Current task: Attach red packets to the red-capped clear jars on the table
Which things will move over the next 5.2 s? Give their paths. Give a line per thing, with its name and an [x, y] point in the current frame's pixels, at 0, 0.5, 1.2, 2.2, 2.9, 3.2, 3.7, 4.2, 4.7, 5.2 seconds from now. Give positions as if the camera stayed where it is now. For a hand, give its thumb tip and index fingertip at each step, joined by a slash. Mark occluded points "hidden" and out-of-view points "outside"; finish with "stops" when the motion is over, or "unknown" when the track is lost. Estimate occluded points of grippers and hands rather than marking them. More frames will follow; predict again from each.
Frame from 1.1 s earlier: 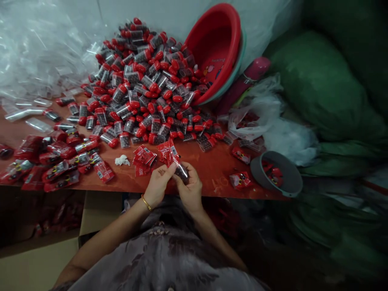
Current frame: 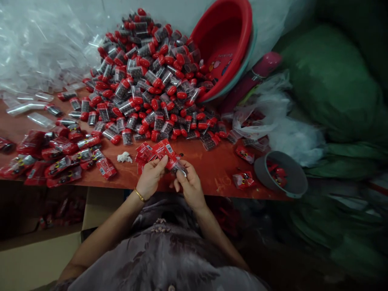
red-capped clear jar: [178, 167] [177, 169] [176, 166] [184, 172] [188, 174] [188, 173] [190, 173] [190, 173] [190, 172] [186, 174]
red printed packet: [166, 153] [163, 160] [166, 153] [183, 170] [187, 172] [187, 172] [189, 172] [189, 172] [189, 171] [185, 173]
left hand: [168, 156]/[167, 168] [173, 160]/[175, 162] [175, 157]/[176, 161] [188, 178]/[191, 171] [188, 178]/[189, 169] [187, 177]/[191, 171] [182, 181]/[186, 168] [180, 177]/[184, 175] [180, 176]/[183, 176] [179, 180]/[184, 170]
right hand: [177, 171]/[176, 163] [175, 173]/[175, 166] [179, 173]/[176, 171] [193, 174]/[188, 173] [196, 175]/[194, 176] [195, 177]/[190, 175] [182, 180]/[185, 176] [182, 180]/[184, 177] [182, 179]/[184, 176] [180, 178]/[180, 173]

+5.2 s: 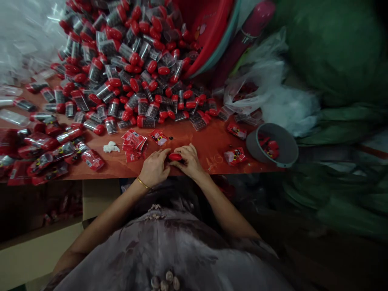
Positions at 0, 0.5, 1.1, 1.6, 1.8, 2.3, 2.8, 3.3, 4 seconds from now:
red-capped clear jar: [175, 157] [151, 157] hidden hidden hidden hidden hidden hidden hidden
red printed packet: [175, 156] [151, 156] hidden hidden hidden hidden hidden hidden hidden
red-capped clear jar: [197, 121] [197, 121] [197, 121] [197, 121] [192, 124] hidden hidden hidden [179, 142]
red printed packet: [159, 137] [159, 137] [159, 137] [159, 137] [159, 137] [159, 137] [162, 141] [164, 143] [163, 145]
bunch of jars in red packets: [45, 152] [45, 152] [27, 157] [20, 150] [9, 155] stops
left hand: [168, 163]/[173, 153] [153, 162]/[155, 154] [80, 154]/[51, 140] [74, 142]/[75, 133] [118, 141]/[116, 134] [146, 142]/[145, 133] [161, 145]/[163, 145] [160, 143]/[160, 138] [163, 149]/[163, 156]
right hand: [170, 162]/[170, 157] [170, 164]/[170, 154] [171, 159]/[170, 154] [192, 131]/[194, 126] [191, 127]/[196, 119] [165, 148]/[167, 139] [168, 147]/[167, 139] [173, 143]/[168, 143] [169, 149]/[166, 153]

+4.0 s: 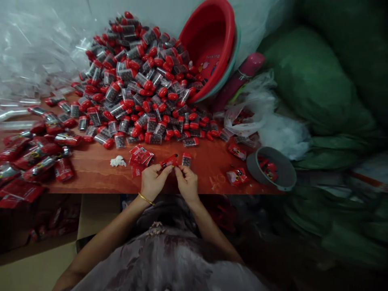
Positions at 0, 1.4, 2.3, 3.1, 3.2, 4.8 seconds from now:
red-capped clear jar: [186, 161] [185, 179] [177, 171] [160, 175] [158, 172] [58, 162]
red printed packet: [170, 162] [167, 169] [167, 160] [148, 165] [149, 166] [58, 161]
right hand: [176, 167]/[173, 171] [188, 182]/[188, 181] [177, 173]/[175, 173] [169, 179]/[165, 177] [166, 177]/[165, 179] [159, 158]/[160, 167]

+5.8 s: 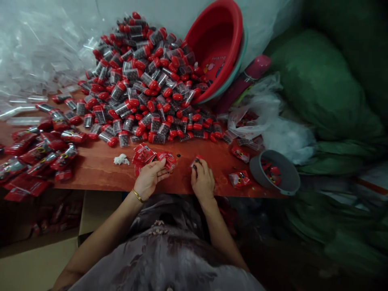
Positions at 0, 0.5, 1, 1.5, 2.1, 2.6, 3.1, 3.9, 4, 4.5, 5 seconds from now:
red-capped clear jar: [196, 163] [193, 156] [186, 178] [178, 175] [176, 169] [174, 170] [176, 170] [176, 166] [177, 166] [174, 161] [180, 172]
red printed packet: [166, 161] [167, 160] [168, 160] [168, 161] [166, 155] [166, 153] [167, 157] [168, 151] [169, 151] [171, 160] [179, 172]
left hand: [168, 159]/[165, 164] [169, 161]/[164, 163] [167, 159]/[166, 164] [175, 167]/[172, 165] [173, 164]/[173, 167] [178, 163]/[177, 164] [175, 168]/[176, 176] [171, 160]/[175, 169] [172, 161]/[173, 172] [175, 166]/[178, 163] [181, 177]/[183, 167]
right hand: [193, 169]/[194, 164] [189, 157]/[198, 154] [192, 180]/[185, 182] [183, 176]/[179, 179] [175, 171]/[173, 177] [170, 175]/[168, 174] [175, 173]/[172, 178] [175, 172]/[173, 175] [176, 172]/[174, 176] [178, 172]/[175, 164] [184, 174]/[180, 171]

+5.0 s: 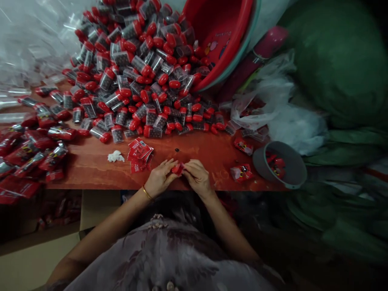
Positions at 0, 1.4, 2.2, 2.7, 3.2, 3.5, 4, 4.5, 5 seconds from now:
red printed packet: [176, 168] [173, 169] [161, 160] [166, 163] [167, 160] [168, 160] [168, 159] [154, 147] [170, 148]
left hand: [179, 174]/[181, 163] [175, 176]/[177, 160] [161, 159]/[159, 172] [168, 155]/[165, 166] [169, 156]/[163, 170] [171, 159]/[171, 164] [171, 153]/[170, 158] [157, 138]/[157, 143] [172, 141]/[170, 146]
right hand: [181, 170]/[177, 167] [174, 176]/[172, 170] [168, 177]/[168, 175] [173, 178]/[172, 180] [175, 179]/[175, 176] [178, 177]/[179, 171] [178, 180]/[175, 174] [180, 178]/[180, 169] [175, 177]/[172, 169]

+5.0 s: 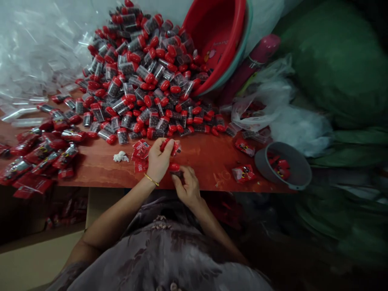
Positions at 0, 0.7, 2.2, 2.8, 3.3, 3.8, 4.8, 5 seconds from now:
red-capped clear jar: [175, 171] [191, 158] [192, 159] [195, 166] [186, 173] [184, 175] [182, 170] [181, 170]
red printed packet: [171, 147] [171, 172] [165, 165] [163, 162] [169, 162] [171, 163] [172, 160] [176, 163]
left hand: [173, 141]/[171, 146] [175, 178]/[176, 150] [170, 164]/[168, 166] [168, 159]/[167, 164] [174, 159]/[171, 165] [175, 162]/[171, 168] [180, 166]/[180, 170] [183, 173]/[184, 175]
right hand: [175, 175]/[173, 168] [174, 172]/[173, 175] [195, 161]/[187, 151] [194, 171]/[194, 164] [181, 176]/[184, 168] [175, 178]/[177, 175] [178, 176]/[179, 171] [176, 176]/[182, 166]

